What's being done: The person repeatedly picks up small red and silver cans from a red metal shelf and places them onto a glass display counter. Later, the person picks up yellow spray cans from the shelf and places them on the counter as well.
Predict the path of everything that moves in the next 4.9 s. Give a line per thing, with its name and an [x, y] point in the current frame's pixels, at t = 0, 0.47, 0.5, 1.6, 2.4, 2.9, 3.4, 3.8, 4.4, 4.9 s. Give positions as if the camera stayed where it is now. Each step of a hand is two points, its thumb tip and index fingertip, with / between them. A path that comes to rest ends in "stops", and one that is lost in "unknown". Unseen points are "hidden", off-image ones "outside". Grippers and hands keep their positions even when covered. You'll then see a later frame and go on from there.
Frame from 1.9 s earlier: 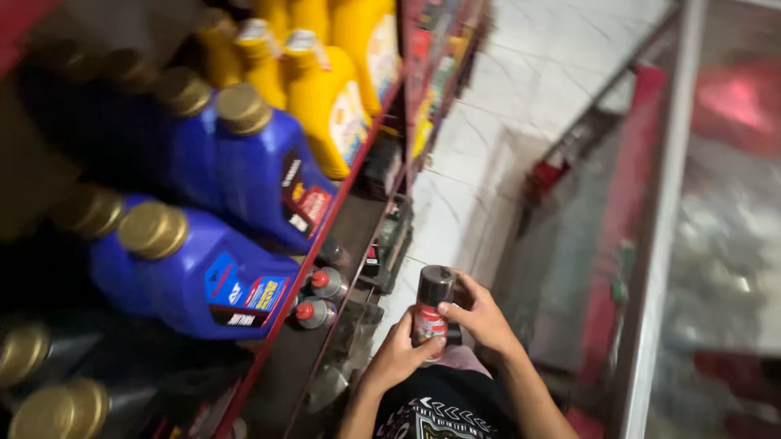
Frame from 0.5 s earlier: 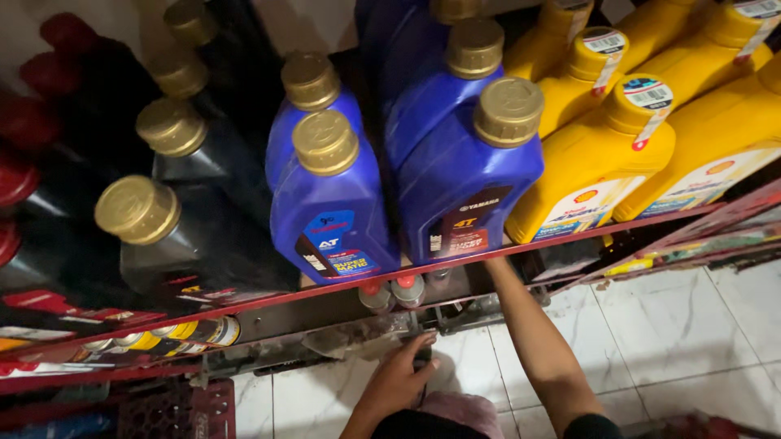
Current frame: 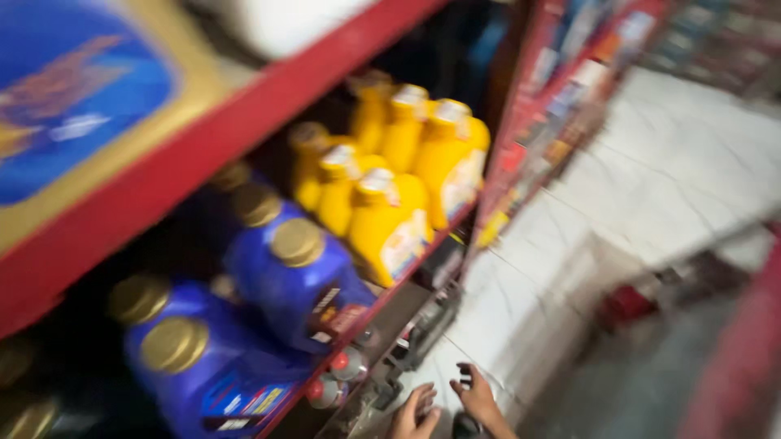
red spray can with black cap: hidden outside outside outside outside outside outside [366, 382] [381, 283] [355, 274]
left hand: [438, 412]/[431, 386] outside/[529, 427] outside/[532, 430] outside outside outside outside/[388, 422] [367, 414]/[351, 377] [380, 338]/[363, 319] [389, 325]/[371, 318]
right hand: [445, 379]/[454, 361] outside/[579, 427] outside/[590, 438] outside outside outside/[626, 434] outside/[418, 396] [369, 398]/[374, 359] [373, 279]/[365, 280] [354, 283]/[349, 255]

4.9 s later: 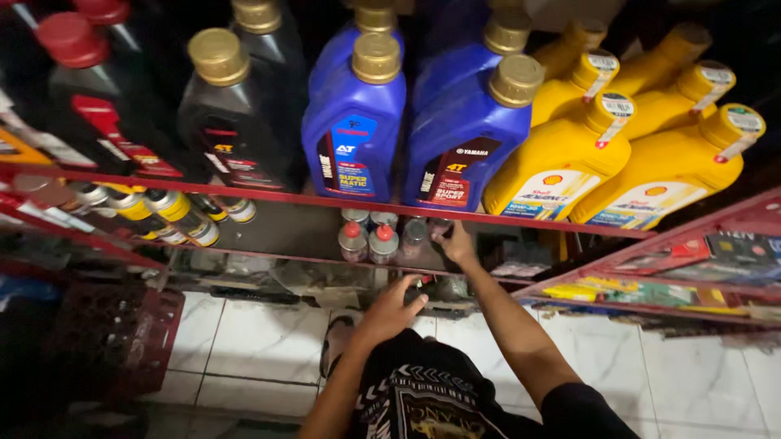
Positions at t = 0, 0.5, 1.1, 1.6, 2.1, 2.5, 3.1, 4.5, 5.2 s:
red spray can with black cap: [415, 238] [415, 238] [415, 238] [415, 238] [415, 238] [415, 238] [415, 238] [415, 238] [433, 251]
red spray can with black cap: [441, 230] [446, 232] hidden hidden hidden hidden [521, 363] hidden hidden
red spray can with black cap: outside outside outside outside outside outside outside [481, 334] [454, 256]
left hand: [425, 297]/[419, 276] [417, 316]/[410, 295] [410, 322]/[415, 304] [459, 402]/[480, 389] outside outside outside [449, 378]/[459, 328] [437, 264]/[429, 234]
right hand: [432, 235]/[451, 213] [435, 228]/[453, 217] [465, 323]/[500, 329] outside outside outside outside [468, 346]/[497, 329] [445, 267]/[465, 249]

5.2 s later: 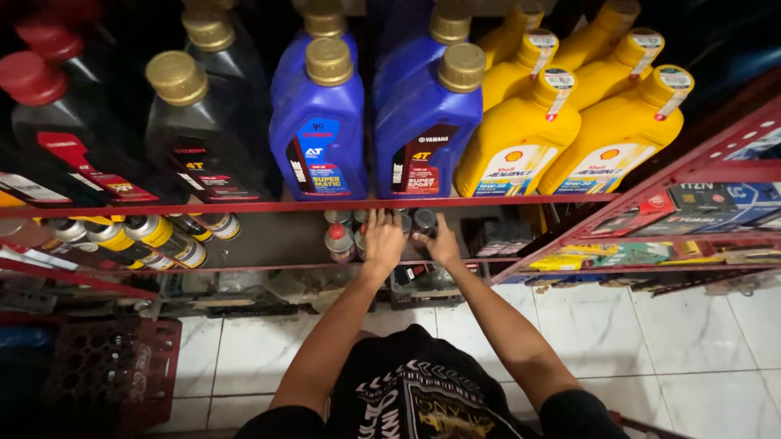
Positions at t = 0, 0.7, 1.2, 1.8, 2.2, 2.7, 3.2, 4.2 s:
red spray can with black cap: [402, 224] [403, 227] [417, 244] stops
red spray can with black cap: outside outside outside outside outside outside outside [420, 272]
left hand: [405, 233]/[391, 205] [394, 232]/[392, 204] [454, 319]/[458, 288] [505, 401]/[524, 387] outside outside outside [373, 278]/[376, 248]
right hand: [415, 236]/[431, 217] [421, 247]/[442, 223] [501, 303]/[512, 297] outside outside outside outside [400, 287]/[426, 274]

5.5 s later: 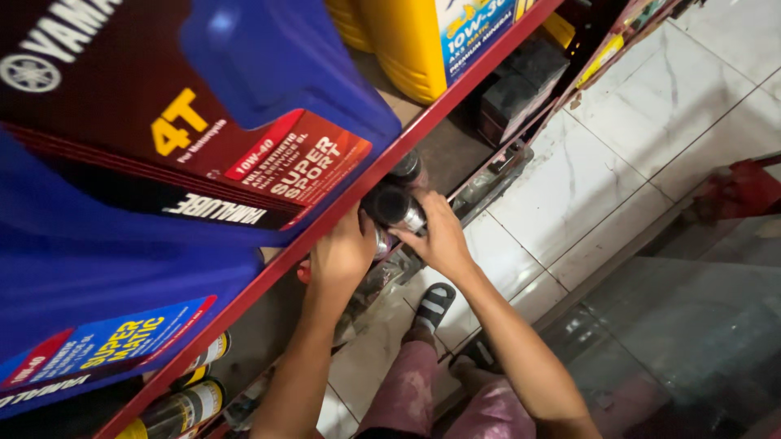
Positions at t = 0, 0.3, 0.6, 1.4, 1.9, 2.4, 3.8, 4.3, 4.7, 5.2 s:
left hand: [369, 215]/[360, 188] [387, 214]/[369, 181] [372, 219]/[361, 192] [401, 216]/[397, 194] [382, 211]/[376, 189] [367, 213]/[359, 191] [345, 234]/[338, 207] [405, 250]/[402, 214] outside/[760, 426] outside
right hand: [393, 231]/[411, 191] [389, 226]/[414, 189] [395, 228]/[416, 187] [488, 158]/[462, 139] [428, 156]/[419, 139] [438, 140]/[430, 126] [425, 251]/[441, 220] [465, 308]/[495, 269] outside outside

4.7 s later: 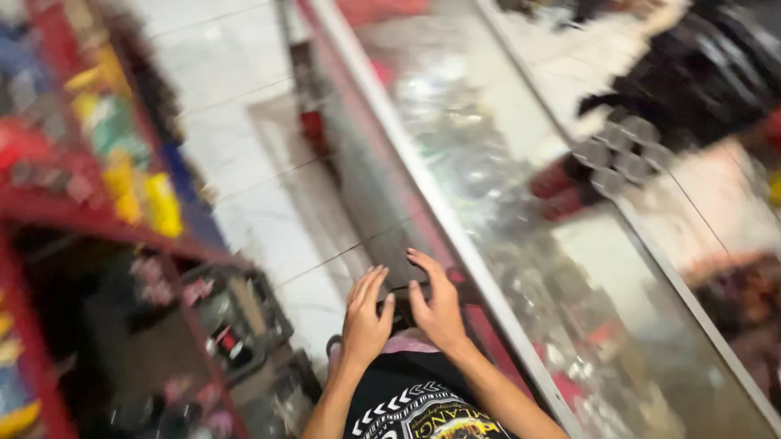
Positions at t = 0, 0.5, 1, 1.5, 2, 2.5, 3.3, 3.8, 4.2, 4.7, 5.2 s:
red spray can with black cap: [580, 195] [580, 195] [552, 241] [283, 371] [213, 371] [173, 374] [170, 374] [150, 383] [137, 390] [140, 390] hidden
left hand: [389, 296]/[384, 271] [544, 238]/[555, 212] [459, 285]/[453, 255] [312, 390]/[272, 373] [199, 426]/[167, 427] [142, 404]/[99, 405] [139, 392]/[102, 420] [163, 374]/[117, 405] [161, 368]/[124, 399] [166, 370]/[136, 392] [173, 369]/[124, 395]
right hand: [413, 286]/[414, 257] [585, 179]/[625, 147] [544, 239]/[593, 232] [294, 357]/[282, 308] [236, 375]/[219, 361] [199, 373]/[174, 368] [203, 373]/[181, 363] [192, 362]/[184, 356] [110, 409]/[107, 400] [114, 421]/[96, 409] [186, 314]/[190, 304]

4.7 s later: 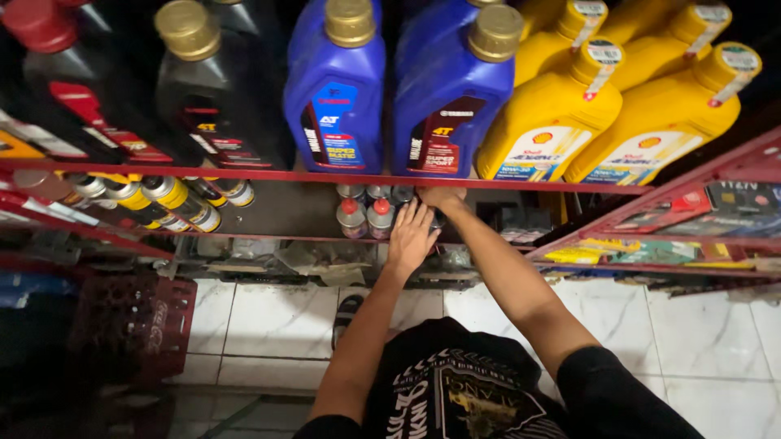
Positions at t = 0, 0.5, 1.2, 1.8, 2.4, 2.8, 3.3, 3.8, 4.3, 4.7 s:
red spray can with black cap: [436, 221] hidden hidden hidden hidden hidden [458, 213] stops
red spray can with black cap: outside outside outside outside outside outside [494, 312] [504, 212] [470, 164] [457, 150]
left hand: [440, 229]/[431, 206] [440, 239]/[434, 204] [527, 361]/[557, 344] outside outside outside [462, 291]/[487, 323] [463, 234]/[471, 229] [469, 240]/[467, 232] [473, 237]/[469, 225]
right hand: [412, 179]/[424, 165] [480, 247]/[484, 247] outside outside outside outside [490, 339]/[501, 294] [501, 217]/[505, 200] [465, 152]/[466, 145] [456, 141]/[458, 142]

